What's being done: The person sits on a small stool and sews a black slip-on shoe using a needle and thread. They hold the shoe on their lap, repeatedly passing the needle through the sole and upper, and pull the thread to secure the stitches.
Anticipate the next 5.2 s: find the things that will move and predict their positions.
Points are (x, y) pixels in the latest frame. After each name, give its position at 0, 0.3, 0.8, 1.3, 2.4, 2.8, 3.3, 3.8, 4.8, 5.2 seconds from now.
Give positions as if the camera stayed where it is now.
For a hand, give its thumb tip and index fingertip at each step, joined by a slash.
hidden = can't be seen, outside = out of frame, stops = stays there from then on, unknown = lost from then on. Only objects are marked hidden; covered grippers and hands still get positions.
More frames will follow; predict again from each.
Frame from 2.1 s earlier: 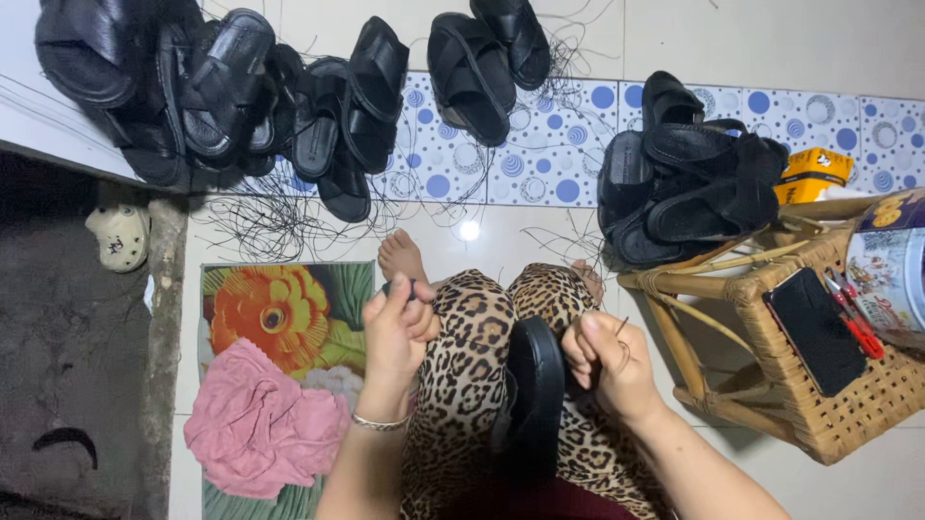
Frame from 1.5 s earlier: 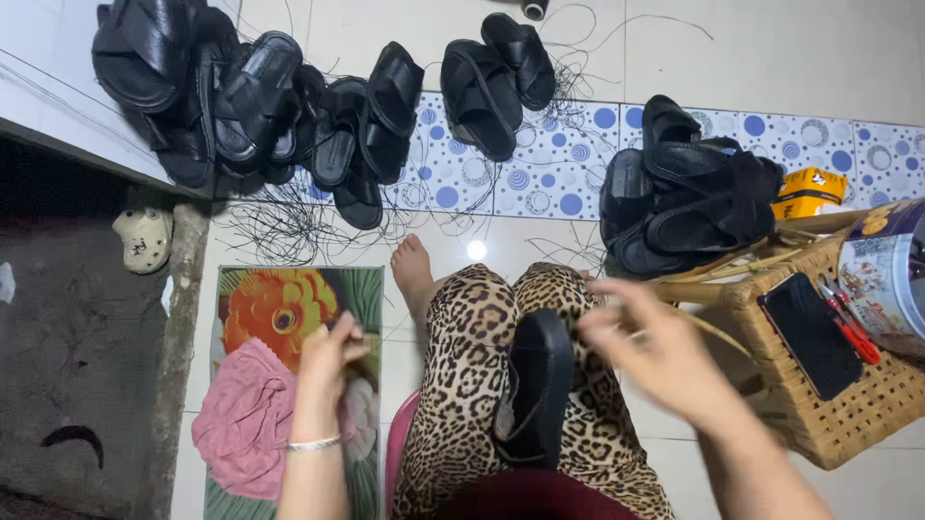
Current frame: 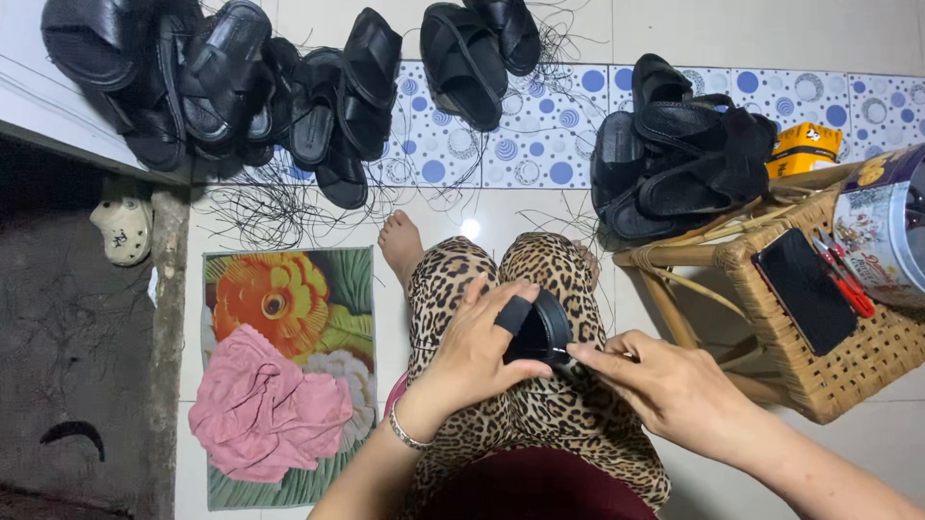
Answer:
black slip-on sandal: (538, 332) (538, 330) (544, 318) (539, 313) (545, 315) (553, 318) (540, 319) (529, 315) stops
sewing awl needle: (581, 354) (582, 350) (594, 341) (570, 327) (572, 330) (621, 337) (624, 338) (549, 361) (600, 356) (629, 364)
black sewing thread: (543, 351) (543, 351) hidden hidden (541, 332) (592, 337) (577, 337) (536, 353) (539, 350) (568, 363)
left hand: (554, 376)/(533, 294) (553, 371)/(532, 292) (560, 358)/(533, 281) (556, 350)/(538, 269) (533, 337)/(541, 319) (545, 333)/(547, 304) (536, 327)/(512, 352) (522, 328)/(524, 356) (477, 319)/(490, 300) (536, 374)/(512, 397)
right hand: (609, 385)/(574, 348) (612, 378)/(574, 345) (609, 371)/(575, 333) (588, 334)/(575, 326) (582, 343)/(573, 314) (670, 356)/(620, 320) (613, 347)/(612, 369) (551, 371)/(538, 349) (582, 364)/(591, 373) (596, 365)/(627, 384)

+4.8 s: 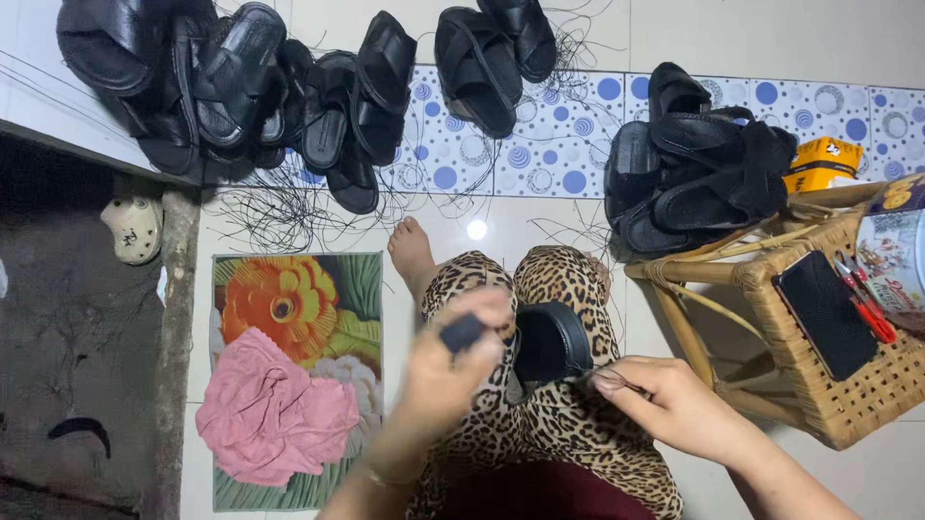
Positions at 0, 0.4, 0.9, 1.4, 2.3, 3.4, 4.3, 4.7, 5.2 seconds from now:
black slip-on sandal: (549, 344) (549, 344) (549, 344) (549, 344) (549, 344) (558, 329) (565, 332) (566, 341) (563, 340)
sewing awl needle: (619, 381) (649, 391) (660, 409) (644, 340) (598, 360) (585, 340) (589, 351) (683, 351) (657, 348)
black sewing thread: (558, 376) (586, 388) (552, 352) (492, 336) (485, 359) hidden (558, 352) (620, 352) (592, 356)
left hand: (498, 346)/(512, 327) (555, 401)/(528, 421) (413, 293)/(433, 325) (394, 271)/(410, 302) (357, 314)/(351, 315) (581, 365)/(550, 305) (566, 365)/(554, 368) (534, 343)/(532, 336) (548, 353)/(537, 303)
right hand: (600, 388)/(608, 397) (615, 391)/(647, 411) (622, 406)/(626, 430) (643, 287)/(651, 332) (634, 385)/(590, 351) (602, 353)/(599, 342) (622, 372)/(594, 345) (707, 369)/(653, 344) (630, 360)/(635, 381)

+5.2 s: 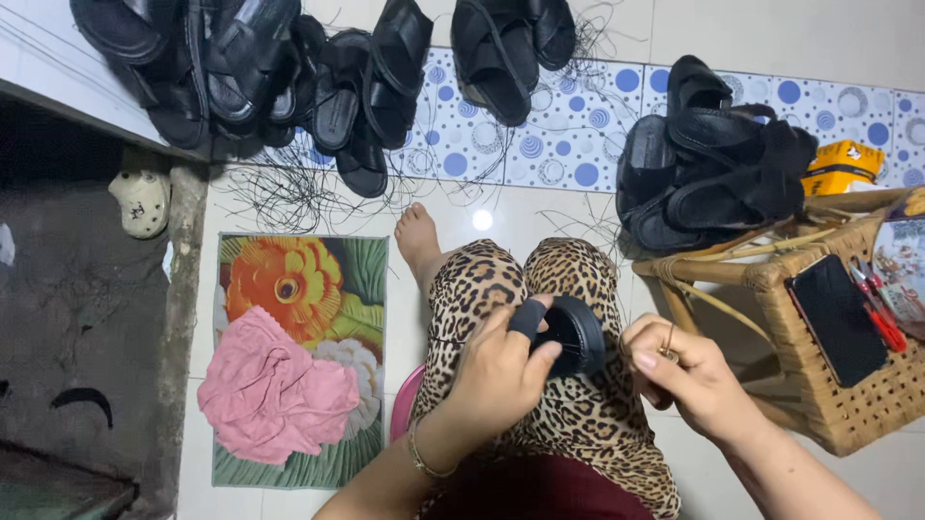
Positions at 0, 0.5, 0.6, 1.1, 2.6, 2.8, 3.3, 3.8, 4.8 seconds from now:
sewing awl needle: (666, 348) (596, 380) (589, 381) hidden (643, 321) (603, 350) (602, 347) (596, 340) (595, 343)
black sewing thread: (600, 354) (565, 366) (567, 370) (562, 356) (511, 342) (491, 347) hidden hidden (563, 344)
left hand: (555, 348)/(546, 298) (556, 361)/(556, 320) (557, 367)/(562, 327) (513, 387)/(488, 396) (380, 318)/(384, 302) (344, 305)/(341, 314) (574, 371)/(542, 313) (584, 366)/(543, 322) (556, 352)/(565, 345)
right hand: (638, 359)/(642, 380) (596, 377)/(570, 365) (584, 376)/(565, 366) (901, 245)/(898, 239) (647, 351)/(620, 301) (643, 379)/(599, 341) (640, 371)/(597, 342) (626, 356)/(596, 337) (613, 360)/(602, 336)

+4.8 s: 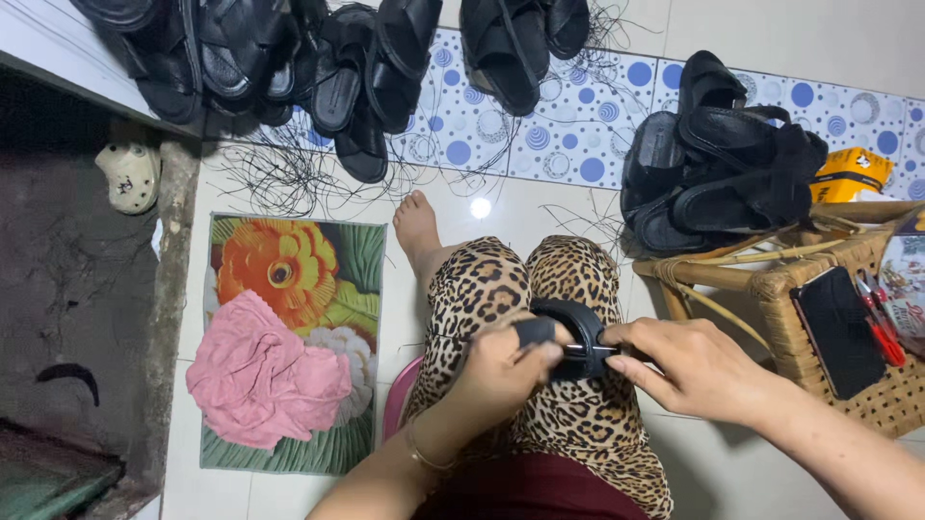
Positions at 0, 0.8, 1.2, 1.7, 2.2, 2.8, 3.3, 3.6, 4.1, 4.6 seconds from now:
black slip-on sandal: (572, 338) (578, 344) (571, 350) (564, 343) (564, 343) (564, 343) (564, 343) (564, 343) (564, 343) (621, 355)
sewing awl needle: (600, 348) (694, 355) (717, 368) (669, 365) (587, 376) (630, 376) (676, 377) (645, 330) hidden hidden
black sewing thread: (569, 351) (634, 358) (625, 365) (562, 356) (567, 362) (574, 358) (533, 341) (512, 329) (537, 344) (537, 375)
left hand: (562, 359)/(572, 351) (558, 334)/(558, 342) (549, 336)/(554, 316) (537, 329)/(536, 321) (563, 356)/(568, 339) (533, 385)/(522, 400) (389, 274)/(418, 287) (425, 283)/(455, 296) (390, 310)/(399, 326) (448, 372)/(462, 398)
right hand: (618, 367)/(608, 341) (681, 364)/(647, 346) (681, 366)/(667, 373) (631, 370)/(623, 386) (576, 377)/(575, 365) (776, 289)/(779, 255) (634, 366)/(618, 395) (644, 286)/(639, 328) (604, 357)/(616, 281) (712, 373)/(732, 294)

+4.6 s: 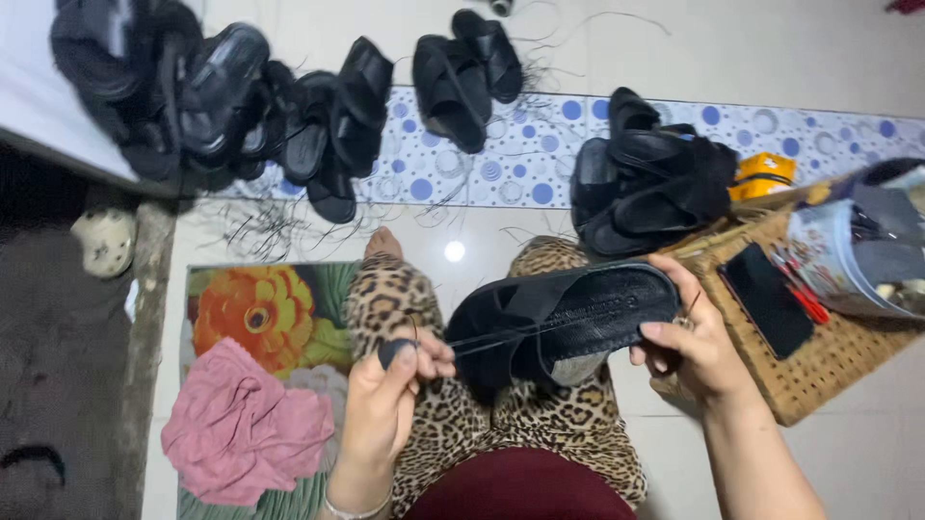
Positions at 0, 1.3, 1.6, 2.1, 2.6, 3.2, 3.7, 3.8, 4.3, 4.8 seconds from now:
black slip-on sandal: (564, 324) (518, 325) (527, 325) (533, 322) (523, 312) (517, 314) (527, 320) (524, 318) (520, 325) (517, 322)
sewing awl needle: hidden (576, 357) (567, 354) (584, 352) (557, 345) (557, 347) (607, 353) (641, 356) (647, 376) (600, 376)
black sewing thread: (488, 344) hidden hidden hidden hidden (531, 345) (564, 349) (579, 347) (571, 354) (526, 352)
left hand: (410, 350)/(425, 374) (506, 367)/(483, 321) (540, 373)/(518, 305) (550, 368)/(530, 298) (543, 358)/(526, 293) (520, 371)/(524, 368) (522, 349)/(524, 322) (507, 338)/(509, 308) (516, 342)/(525, 323) (509, 332)/(505, 309)
right hand: (642, 328)/(648, 262) (599, 379)/(567, 341) (599, 382)/(562, 349) (606, 375)/(563, 347) (574, 359)/(563, 343) (573, 364)/(568, 344) (648, 380)/(597, 346) (671, 374)/(629, 336) (629, 349)/(640, 370) (583, 372)/(577, 364)

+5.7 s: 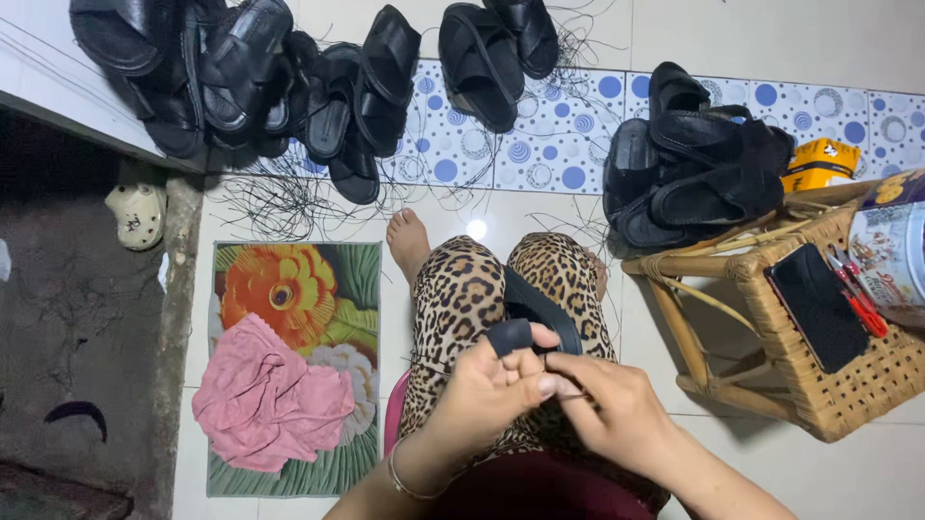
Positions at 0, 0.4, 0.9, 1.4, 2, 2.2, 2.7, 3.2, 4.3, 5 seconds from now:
sewing awl needle: (575, 394) (777, 310) (639, 365) (642, 356) (652, 326) (601, 339) (589, 354) (590, 349) (589, 355) (638, 359)
black sewing thread: (556, 378) (529, 352) (537, 370) (551, 364) (504, 347) (481, 356) hidden hidden (564, 359) (577, 349)
left hand: (551, 380)/(552, 341) (438, 334)/(443, 324) (564, 414)/(539, 433) (531, 355)/(486, 373) (436, 348)/(438, 324) (334, 316)/(328, 331) (563, 372)/(536, 309) (572, 364)/(543, 306) (561, 370)/(563, 356) (548, 343)/(553, 329)
right hand: (561, 385)/(553, 366) (777, 278)/(778, 286) (609, 353)/(598, 315) (606, 349)/(598, 378) (625, 347)/(606, 304) (632, 379)/(594, 331) (629, 381)/(582, 348) (616, 372)/(587, 347) (617, 378)/(594, 349) (622, 362)/(619, 382)

